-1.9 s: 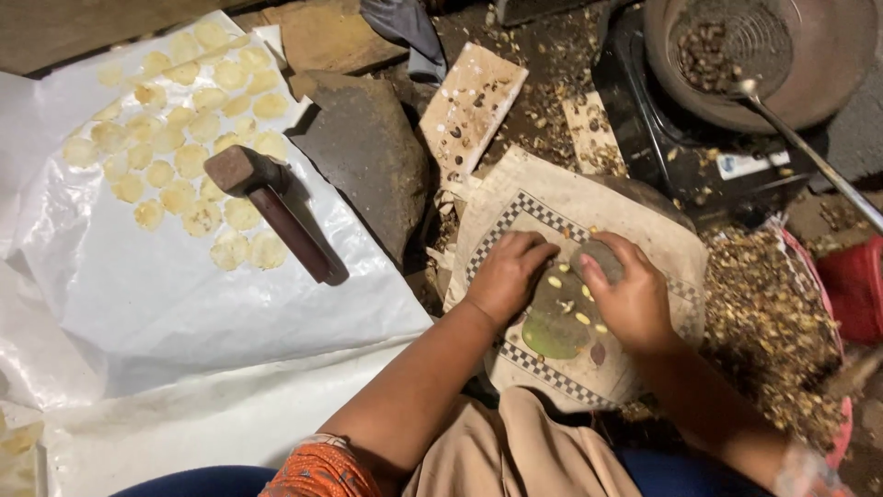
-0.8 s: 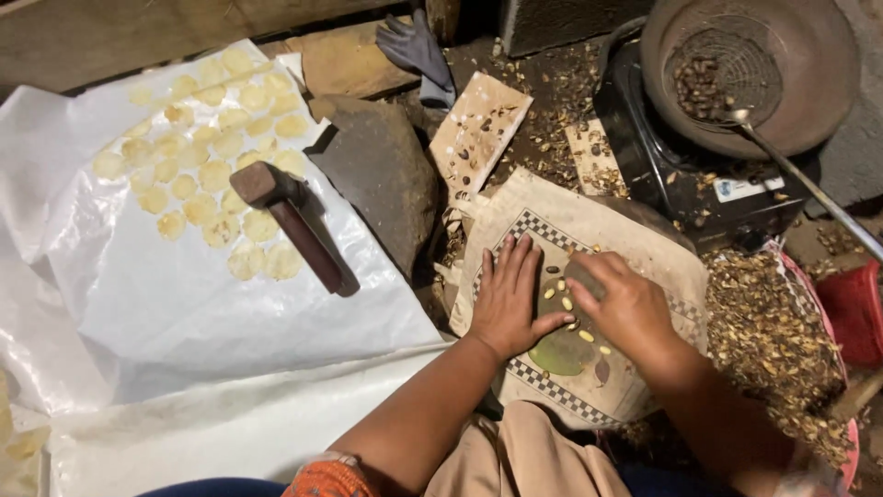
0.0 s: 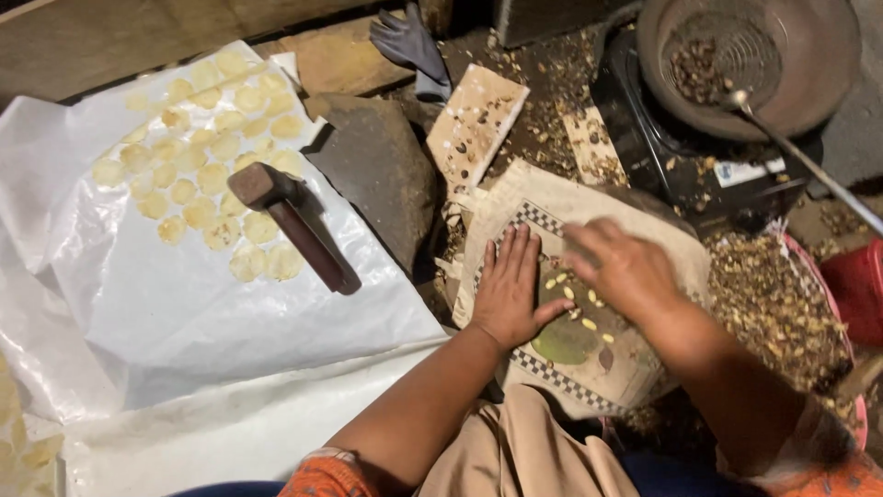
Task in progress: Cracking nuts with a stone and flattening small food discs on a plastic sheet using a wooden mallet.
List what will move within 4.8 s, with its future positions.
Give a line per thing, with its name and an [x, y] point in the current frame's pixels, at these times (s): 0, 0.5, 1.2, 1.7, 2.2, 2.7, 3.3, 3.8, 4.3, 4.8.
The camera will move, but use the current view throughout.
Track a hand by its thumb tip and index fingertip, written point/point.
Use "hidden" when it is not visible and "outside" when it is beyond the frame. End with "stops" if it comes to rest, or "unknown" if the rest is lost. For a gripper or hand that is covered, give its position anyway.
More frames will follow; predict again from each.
round grey stone: [582, 251] [640, 249] [640, 249] [640, 249] [640, 249] [640, 249] [640, 249] [640, 249] [640, 249] hidden
handful of pale nut kernels: [577, 297] [577, 297] [577, 297] [577, 297] [577, 297] [577, 297] [562, 277] [540, 289] [524, 286] [152, 243]
left hand: [574, 306]/[536, 236] [619, 481]/[619, 469] [593, 358]/[593, 345] [571, 335]/[579, 329] [520, 257]/[538, 263] [543, 262]/[537, 252] [565, 283]/[556, 268] [529, 257]/[560, 263] [522, 262]/[542, 259] [128, 220]/[159, 220]
right hand: [573, 259]/[564, 227] [609, 312]/[611, 293] [601, 354]/[601, 372] [614, 338]/[606, 358] [639, 315]/[635, 305] [601, 329]/[590, 314] [588, 302]/[591, 290] [584, 272]/[577, 260] [550, 298]/[540, 263] [361, 261]/[370, 236]

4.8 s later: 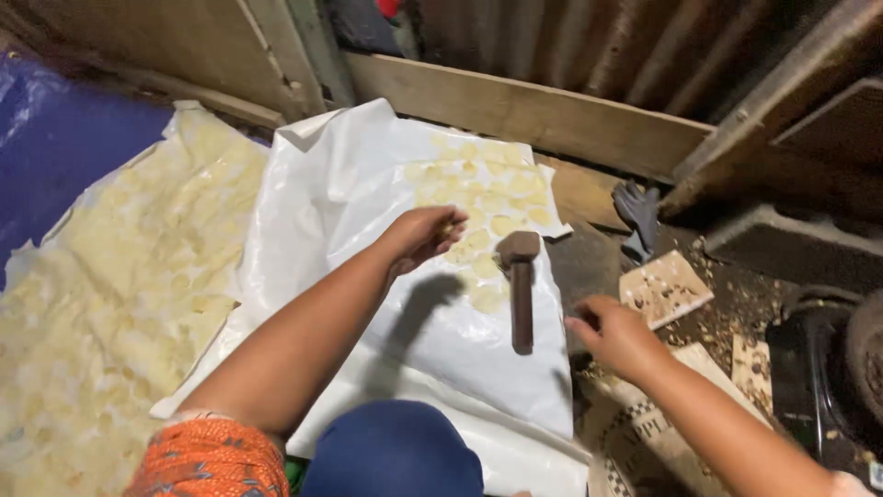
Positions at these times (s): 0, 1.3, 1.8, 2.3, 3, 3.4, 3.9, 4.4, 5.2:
brown mallet: [520, 280] [419, 248] [411, 256] [420, 238] [402, 174] [395, 202] [397, 233] [389, 209] [383, 248]
handful of pale nut kernels: [450, 228] hidden hidden hidden hidden hidden hidden [369, 250] hidden
left hand: [454, 208]/[460, 217] [382, 255]/[380, 250] [379, 242]/[380, 245] [378, 254]/[379, 247] [380, 239]/[380, 235] [366, 243]/[368, 232] [361, 247]/[358, 235] [368, 257]/[366, 248] [353, 253]/[356, 249]
right hand: [572, 325]/[579, 313] [417, 264]/[442, 262] [414, 270]/[436, 268] [417, 257]/[443, 259] [407, 183]/[417, 180] [396, 217]/[418, 226] [397, 248]/[423, 246] [391, 222]/[415, 221] [384, 263]/[410, 264]

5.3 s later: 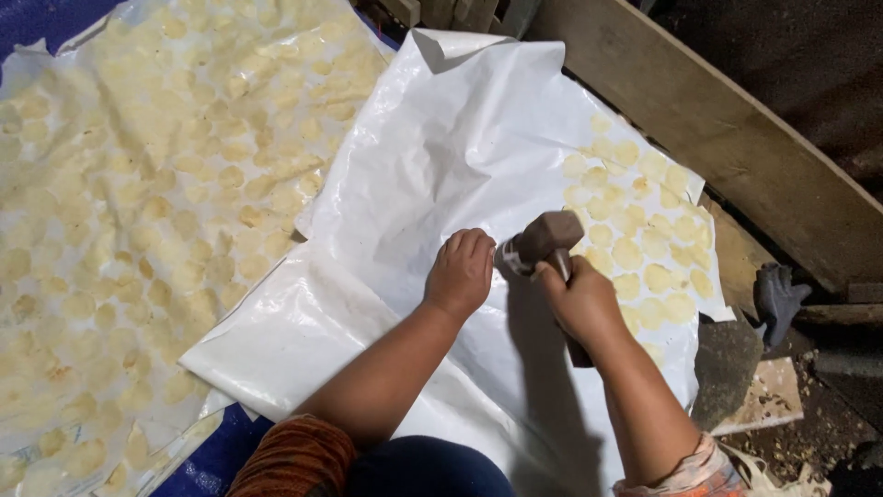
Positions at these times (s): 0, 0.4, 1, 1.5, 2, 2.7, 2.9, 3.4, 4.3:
brown mallet: [552, 258] [560, 299] [587, 374] [594, 380] [592, 350] [651, 336] [568, 310] [570, 300] [537, 297]
handful of pale nut kernels: hidden hidden [410, 251] [386, 251] hidden hidden hidden hidden hidden
left hand: [491, 249]/[492, 246] [475, 241]/[477, 236] [402, 235]/[409, 231] [376, 231]/[389, 231] [516, 303]/[528, 295] [530, 295]/[537, 283] [518, 272]/[519, 269] [497, 284]/[500, 270] [481, 278]/[482, 275]
right hand: [540, 272]/[559, 281] [547, 322]/[571, 329] [577, 402]/[603, 394] [579, 404]/[605, 395] [581, 372]/[603, 364] [601, 358]/[616, 368] [555, 331]/[578, 342] [557, 319]/[580, 329] [528, 320]/[550, 330]

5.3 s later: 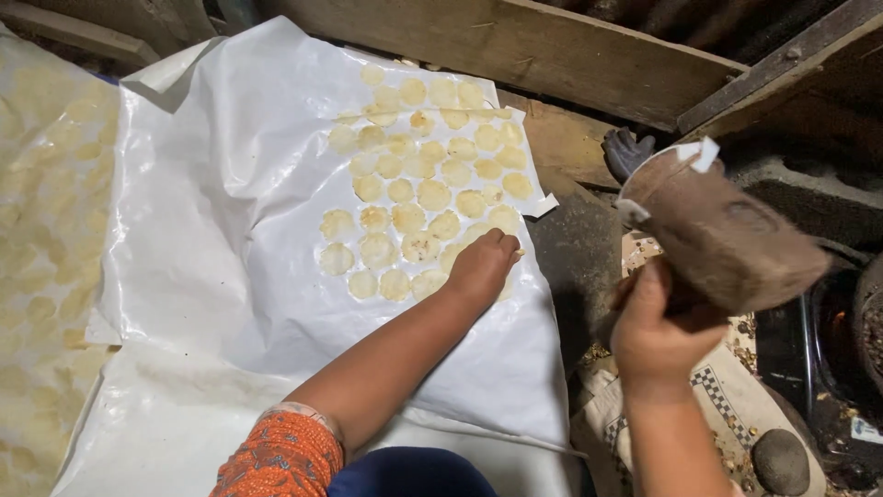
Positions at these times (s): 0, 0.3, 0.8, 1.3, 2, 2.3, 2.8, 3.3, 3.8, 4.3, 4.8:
brown mallet: [711, 248] [542, 262] [598, 247] [680, 226] [533, 264] [484, 280] [483, 306] [483, 306] [483, 306] [487, 296] [522, 321]
white plastic sheet with a patch of yellow discs: [338, 228] [338, 228] [338, 228] [338, 228] [338, 228] [338, 228] [349, 237] [351, 228] [330, 205] [345, 210] [360, 207]
left hand: [517, 256]/[512, 252] [445, 235]/[454, 228] [467, 242]/[478, 236] [509, 252]/[512, 229] [332, 242]/[335, 228] [168, 249]/[138, 235] [122, 277]/[121, 273] [90, 242]/[108, 253] outside [428, 273]/[424, 214] [448, 225]/[439, 167]
right hand: [650, 261]/[659, 260] [528, 279]/[557, 278] [564, 265]/[590, 273] [645, 256]/[654, 255] [522, 281]/[558, 275] [490, 308]/[509, 291] [538, 157]/[542, 142] [554, 135]/[556, 134] [658, 173]/[660, 170] [477, 330]/[487, 309] [515, 348]/[534, 331]

